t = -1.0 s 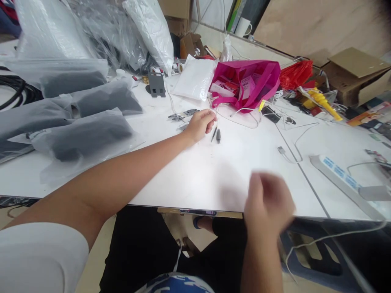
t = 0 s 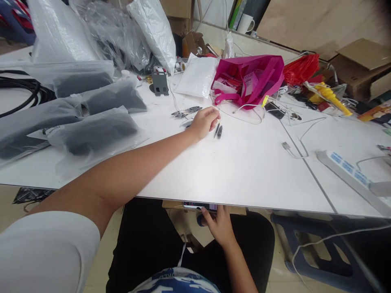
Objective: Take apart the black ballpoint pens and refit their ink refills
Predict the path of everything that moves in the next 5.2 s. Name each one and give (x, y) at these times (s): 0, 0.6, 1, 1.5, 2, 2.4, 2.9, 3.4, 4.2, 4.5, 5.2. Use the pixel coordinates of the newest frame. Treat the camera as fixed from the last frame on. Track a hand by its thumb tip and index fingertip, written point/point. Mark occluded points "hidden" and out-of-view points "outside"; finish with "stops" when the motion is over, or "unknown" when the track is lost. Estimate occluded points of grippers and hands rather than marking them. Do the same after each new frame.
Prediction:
right hand: (204, 209)/(211, 196) (214, 203)/(216, 203) (219, 203)/(221, 200) (211, 203)/(215, 206) (217, 201)/(218, 197) (205, 200)/(212, 197) (209, 201)/(215, 195) (211, 203)/(218, 198) (243, 118)/(243, 130) (228, 114)/(230, 122) (184, 220)/(192, 232)

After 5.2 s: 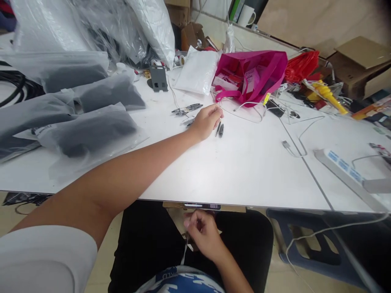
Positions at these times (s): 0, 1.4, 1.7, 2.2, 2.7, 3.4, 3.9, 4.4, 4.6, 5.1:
black pen grip section: (221, 130) (221, 132) (220, 132) hidden hidden hidden (223, 170) (201, 177) (208, 184) hidden
thin black ink refill: (218, 129) (218, 129) (221, 130) (225, 131) (223, 136) (208, 144) (207, 136) (215, 128) stops
left hand: (223, 109)/(222, 117) (219, 106)/(218, 114) (219, 106)/(218, 114) (219, 106)/(218, 115) (218, 106)/(217, 115) (215, 101)/(214, 111) (215, 97)/(213, 109) (215, 98)/(213, 108) (216, 99)/(214, 109) (216, 101)/(214, 111)
right hand: (187, 220)/(194, 231) (225, 126)/(217, 123) (225, 128)/(218, 127) (233, 130)/(225, 123) (229, 133)/(221, 132) (214, 144)/(209, 146) (212, 139)/(210, 139) (203, 177)/(208, 176) (204, 180)/(211, 188) (232, 112)/(232, 116)

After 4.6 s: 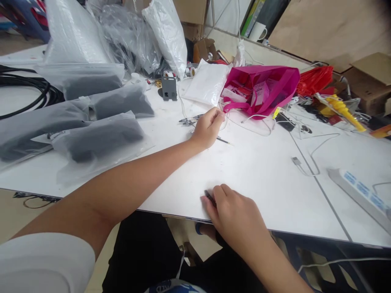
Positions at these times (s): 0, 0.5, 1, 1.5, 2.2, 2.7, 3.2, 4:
black pen grip section: (210, 198) hidden hidden hidden hidden (233, 139) stops
thin black ink refill: (222, 140) (222, 140) (220, 139) (220, 145) (217, 146) (234, 127) (231, 128) (261, 108)
left hand: (223, 113)/(221, 122) (223, 114)/(221, 123) (224, 114)/(222, 124) (225, 114)/(221, 125) (224, 114)/(220, 124) (223, 112)/(219, 122) (232, 120)/(221, 130) (239, 120)/(234, 138)
right hand: (207, 195)/(214, 204) (239, 125)/(239, 129) (225, 139)/(220, 139) (224, 142)/(221, 142) (219, 151)/(223, 154) (234, 137)/(236, 140) (228, 135)/(230, 137) (252, 106)/(250, 116)

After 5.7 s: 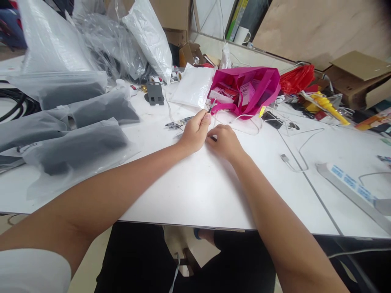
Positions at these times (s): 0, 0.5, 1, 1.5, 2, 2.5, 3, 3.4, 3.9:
thin black ink refill: (210, 110) (210, 109) (211, 110) (211, 112) stops
right hand: (208, 137)/(206, 138) (212, 135)/(211, 138) (224, 126)/(224, 123) (229, 127)/(231, 125) (236, 136)/(233, 128) (223, 132)/(222, 122) (229, 129)/(229, 121) (240, 117)/(241, 115) (245, 109)/(248, 111)

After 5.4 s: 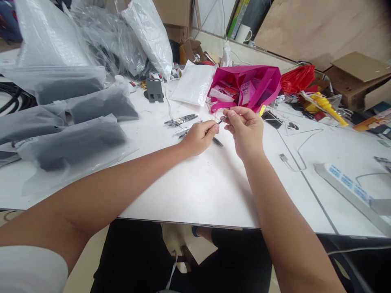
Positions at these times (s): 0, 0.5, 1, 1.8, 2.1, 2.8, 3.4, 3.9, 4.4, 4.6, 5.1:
right hand: (229, 109)/(229, 111) (227, 110)/(227, 114) (219, 116)/(223, 123) (208, 240)/(216, 259) (196, 226)/(205, 240) (204, 223)/(208, 238) (261, 220)/(262, 245) (187, 248)/(188, 227) (195, 258)/(190, 260) (234, 248)/(225, 231) (222, 121)/(220, 119)

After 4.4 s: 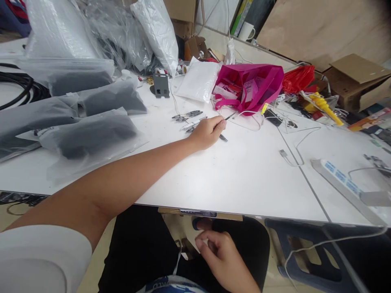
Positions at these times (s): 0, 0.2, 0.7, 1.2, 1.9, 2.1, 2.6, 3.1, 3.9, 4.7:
black pen grip section: (223, 138) (223, 138) (223, 138) (223, 138) (223, 138) (223, 138) (222, 134) (231, 120) (242, 120) (253, 111)
right hand: (202, 241)/(197, 244) (242, 228)/(232, 215) (230, 116)/(226, 114) (233, 111)/(231, 112) (229, 112)/(231, 118) (226, 114)/(229, 119) (218, 135)/(221, 132) (227, 121)/(231, 123) (240, 114)/(240, 118) (262, 97)/(251, 103)

